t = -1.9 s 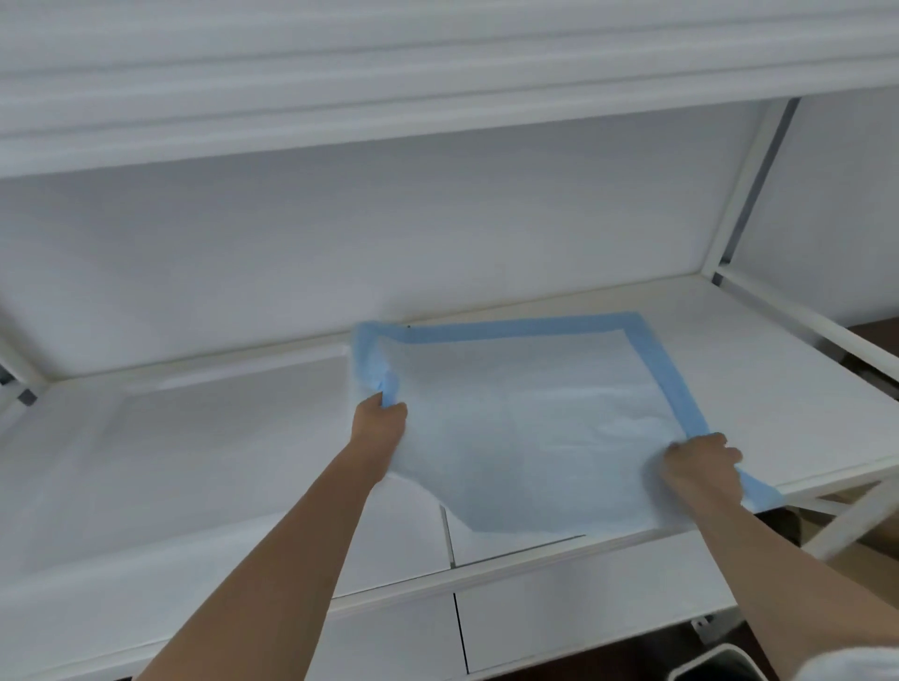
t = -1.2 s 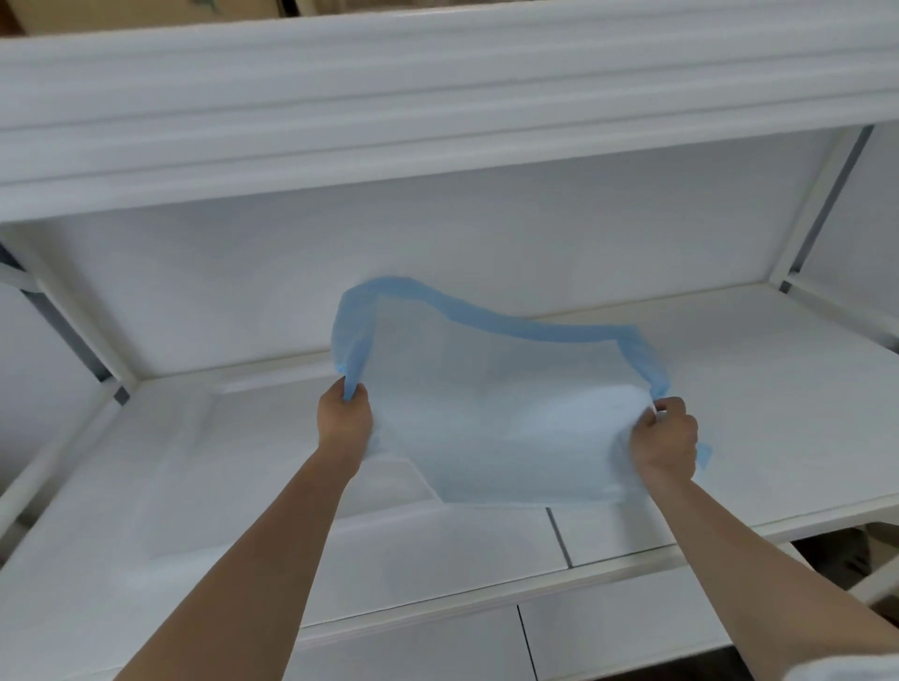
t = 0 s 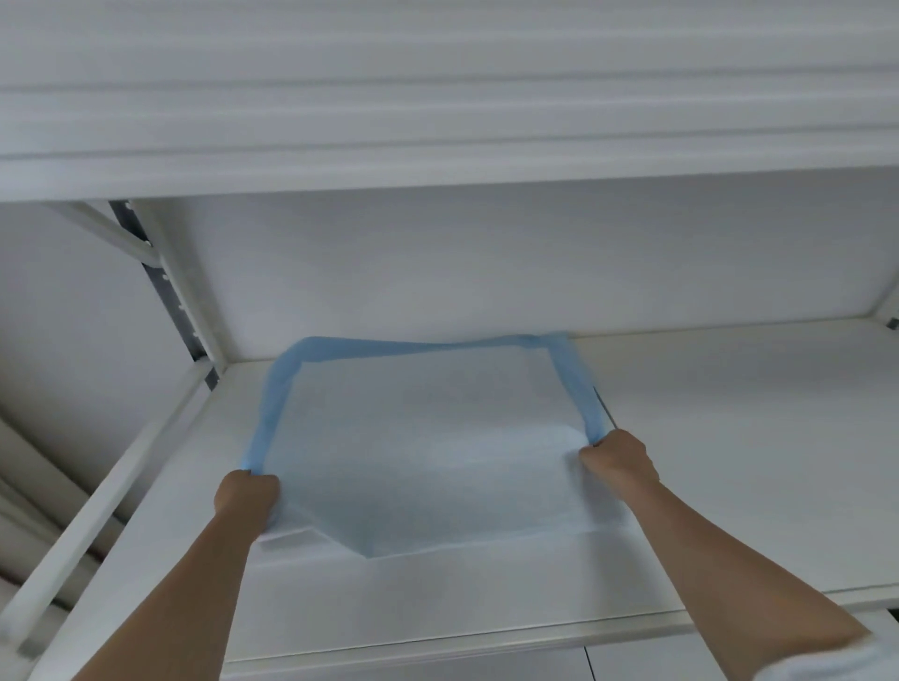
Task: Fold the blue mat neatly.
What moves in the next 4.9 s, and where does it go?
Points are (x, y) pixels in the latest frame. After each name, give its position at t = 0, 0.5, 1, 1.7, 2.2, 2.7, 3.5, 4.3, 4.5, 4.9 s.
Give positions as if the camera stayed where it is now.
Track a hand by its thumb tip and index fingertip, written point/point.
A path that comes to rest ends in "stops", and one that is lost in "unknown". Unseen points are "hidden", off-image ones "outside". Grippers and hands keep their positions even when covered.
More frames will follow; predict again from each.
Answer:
blue-edged mat: (428, 442) (430, 451) (491, 451) (677, 445) (739, 448) (733, 465) (733, 529) (696, 526) (690, 512) (692, 501)
left hand: (263, 491)/(261, 490) (263, 512)/(254, 512) (326, 512)/(318, 514) (514, 465)/(504, 454) (571, 472)/(527, 465) (598, 492)/(553, 485) (663, 609)/(631, 580) (600, 572)/(565, 535) (594, 562)/(559, 530) (600, 548)/(574, 543)
right hand: (591, 458)/(594, 458) (580, 449)/(590, 463) (649, 456)/(649, 467) (868, 502)/(862, 506) outside outside (810, 672)/outside (857, 543)/(864, 529) (852, 520)/(875, 527) (864, 501)/(886, 522)

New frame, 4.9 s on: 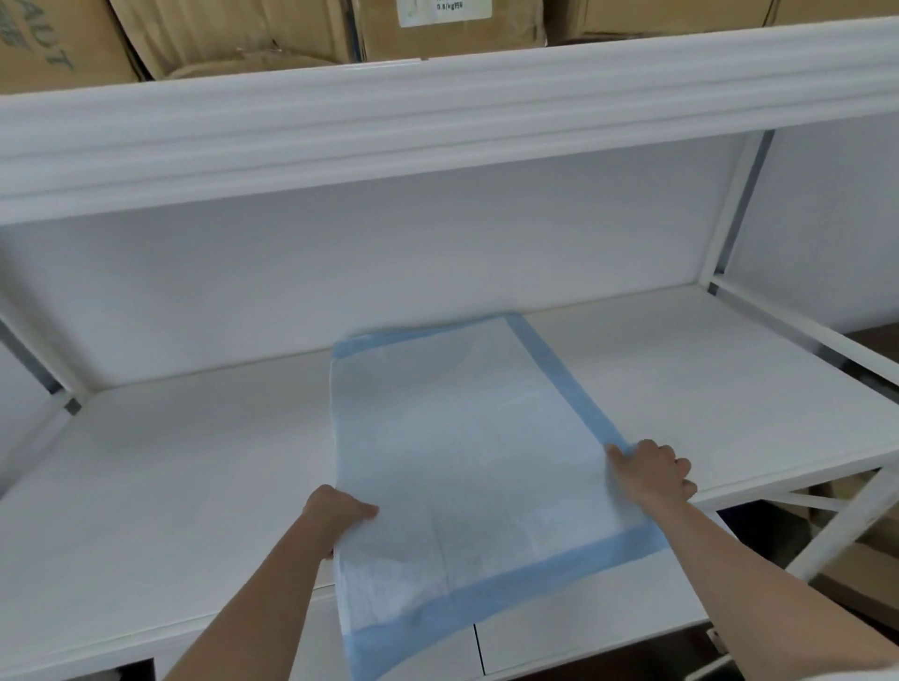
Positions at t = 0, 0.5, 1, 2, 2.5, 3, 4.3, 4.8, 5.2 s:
blue-edged mat: (471, 463) (479, 448) (528, 409) (427, 431) (430, 459) (464, 454) (454, 447) (452, 439) (453, 439)
left hand: (380, 515)/(360, 514) (362, 509)/(371, 498) (350, 391)/(379, 402) (350, 501)/(361, 476) (292, 555)/(314, 538) (327, 504)/(337, 486) (291, 504)/(288, 509) (366, 447)/(362, 424) (364, 450)/(361, 420)
right hand: (614, 444)/(639, 460) (619, 421)/(621, 436) (712, 403)/(710, 412) (489, 427)/(491, 435) (567, 446)/(574, 448) (615, 440)/(619, 454) (644, 438)/(666, 441) (560, 412)/(553, 406) (557, 409)/(552, 395)

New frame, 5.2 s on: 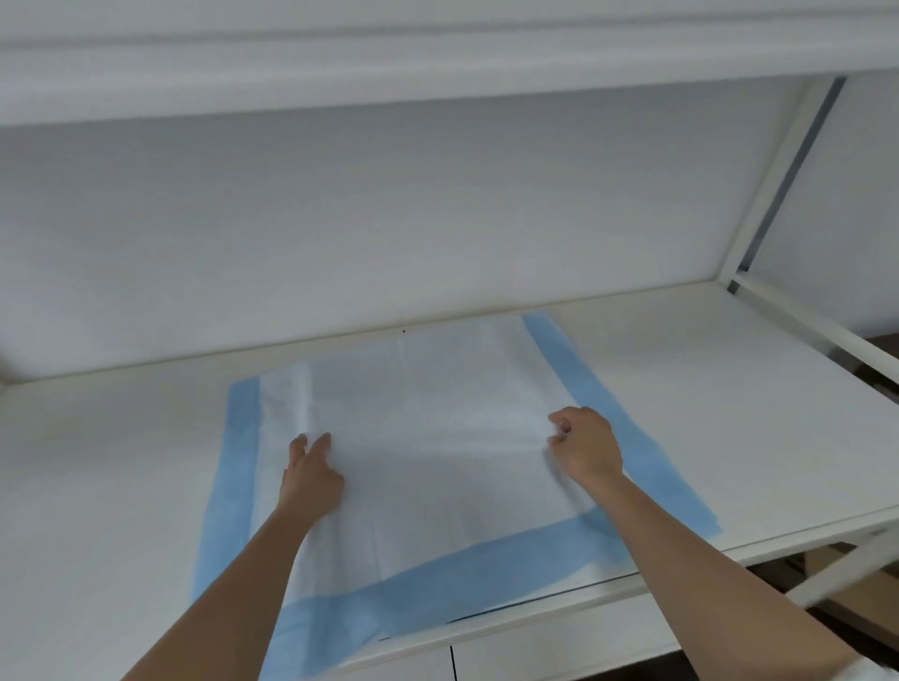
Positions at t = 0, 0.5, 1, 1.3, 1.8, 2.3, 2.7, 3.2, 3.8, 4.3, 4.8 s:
blue-edged mat: (433, 463) (440, 501) (438, 493) (439, 489) (437, 473) (431, 452) (440, 435) (433, 440) (435, 447) (427, 472) (427, 463)
left hand: (326, 475)/(324, 435) (317, 487)/(324, 451) (385, 444)/(370, 413) (390, 441)/(373, 411) (397, 440)/(376, 404) (409, 412)/(387, 383) (449, 392)/(446, 362) (403, 393)/(386, 365) (373, 394)/(354, 369) (512, 390)/(515, 380) (545, 399)/(519, 398)
right hand: (558, 433)/(552, 414) (565, 498)/(581, 483) (506, 435)/(513, 406) (508, 427)/(514, 399) (481, 398)/(501, 374) (474, 394)/(480, 364) (472, 389)/(471, 366) (477, 380)/(489, 356) (496, 388)/(505, 348) (545, 392)/(543, 370) (589, 410)/(572, 399)

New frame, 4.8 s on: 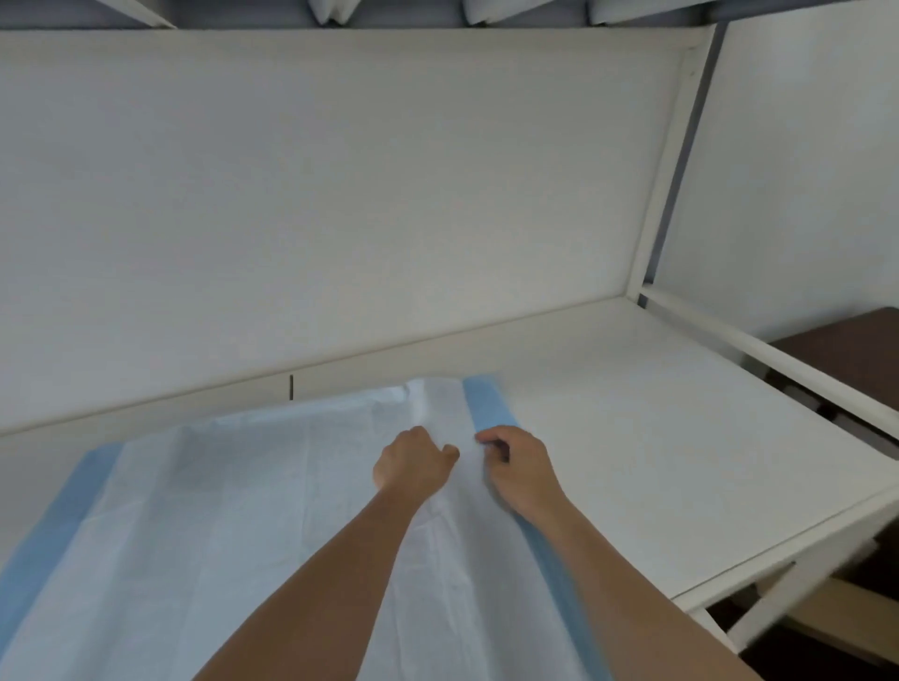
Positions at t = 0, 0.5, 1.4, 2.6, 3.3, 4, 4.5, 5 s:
blue-edged mat: (302, 541) (307, 538) (311, 511) (313, 511) (310, 510) (300, 577) stops
left hand: (447, 440)/(421, 442) (446, 446)/(421, 490) (415, 437)/(412, 470) (416, 436)/(411, 466) (416, 436)/(411, 467) (448, 465)/(421, 470) (458, 497)/(434, 500) (450, 491)/(435, 486)
right hand: (496, 447)/(478, 436) (498, 402)/(514, 397) (504, 369)/(510, 388) (517, 371)/(519, 386) (527, 375)/(525, 367) (488, 462)/(471, 445) (488, 474)/(469, 452) (482, 471)/(469, 448)

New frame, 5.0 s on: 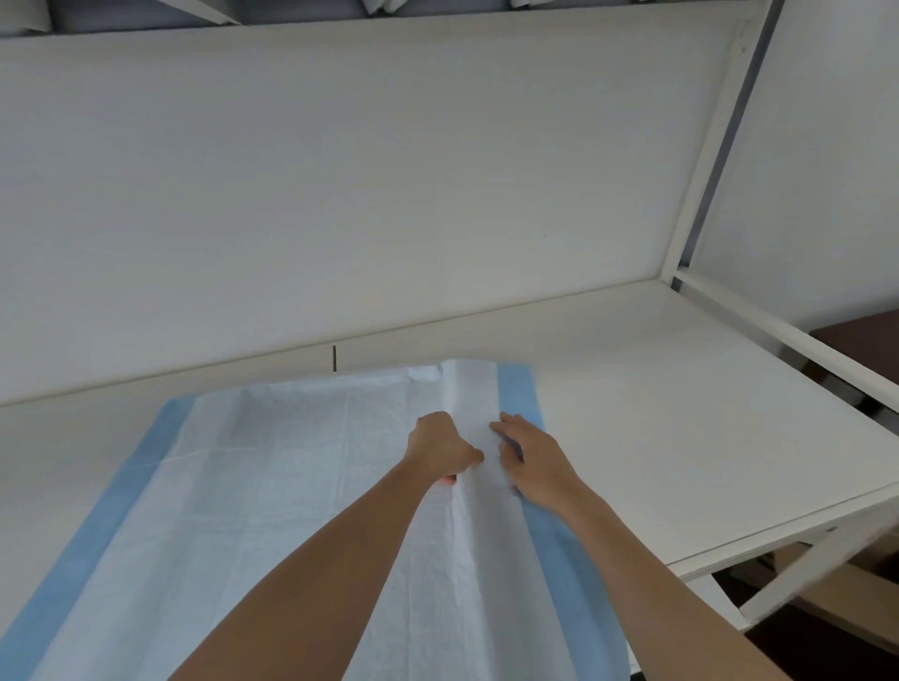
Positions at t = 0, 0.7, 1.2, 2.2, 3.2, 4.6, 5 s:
blue-edged mat: (341, 517) (308, 496) (288, 501) (337, 499) (360, 493) (378, 476) (372, 481)
left hand: (475, 456)/(462, 451) (448, 394)/(431, 393) (438, 381)/(425, 386) (462, 378)/(446, 379) (430, 394)/(424, 398) (347, 449)/(335, 432) (264, 455)/(270, 436)
right hand: (505, 441)/(494, 420) (475, 347)/(449, 352) (465, 327)/(411, 334) (506, 381)/(435, 409) (508, 482)/(492, 470) (531, 428)/(536, 434) (493, 441)/(505, 406)

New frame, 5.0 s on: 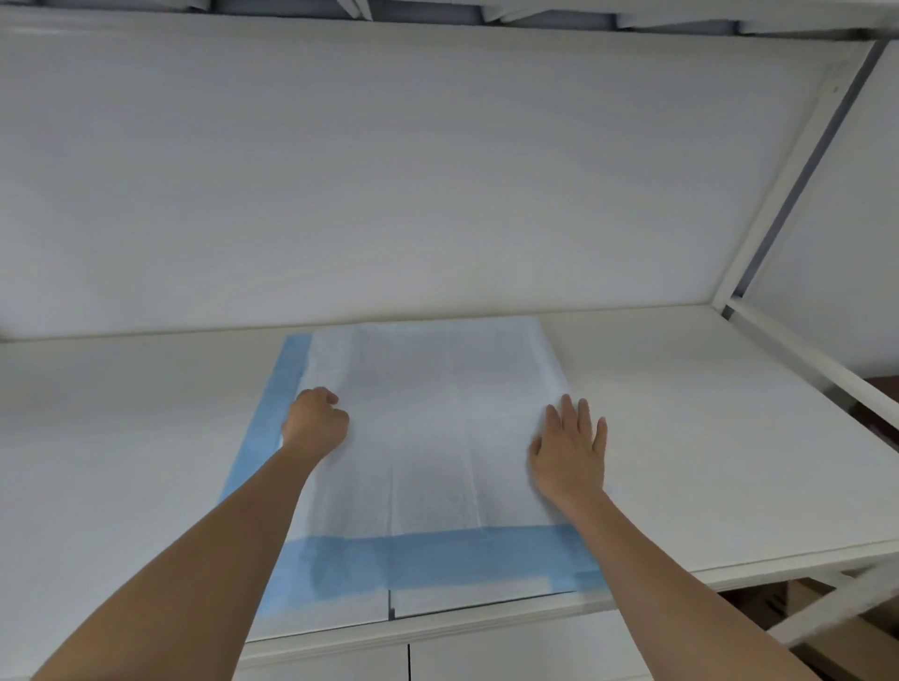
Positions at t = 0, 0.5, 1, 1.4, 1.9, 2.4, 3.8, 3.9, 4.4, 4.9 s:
blue-edged mat: (421, 452) (419, 448) (420, 451) (410, 448) (414, 447) (415, 444) (438, 427) (440, 426) (452, 420) (454, 423)
left hand: (328, 413)/(332, 398) (312, 441)/(318, 414) (283, 450)/(290, 412) (341, 422)/(332, 397) (342, 422)/(332, 427) (340, 433)/(330, 437) (327, 358)/(347, 373) (329, 353)/(349, 365) (341, 336)/(372, 353) (337, 358)/(376, 364)
right hand: (540, 432)/(553, 402) (431, 436)/(444, 404) (348, 444)/(350, 413) (367, 429)/(364, 407) (369, 436)/(364, 412) (373, 432)/(365, 409) (393, 401)/(381, 379) (395, 396)/(382, 375) (401, 378)/(387, 359) (398, 375)/(384, 363)

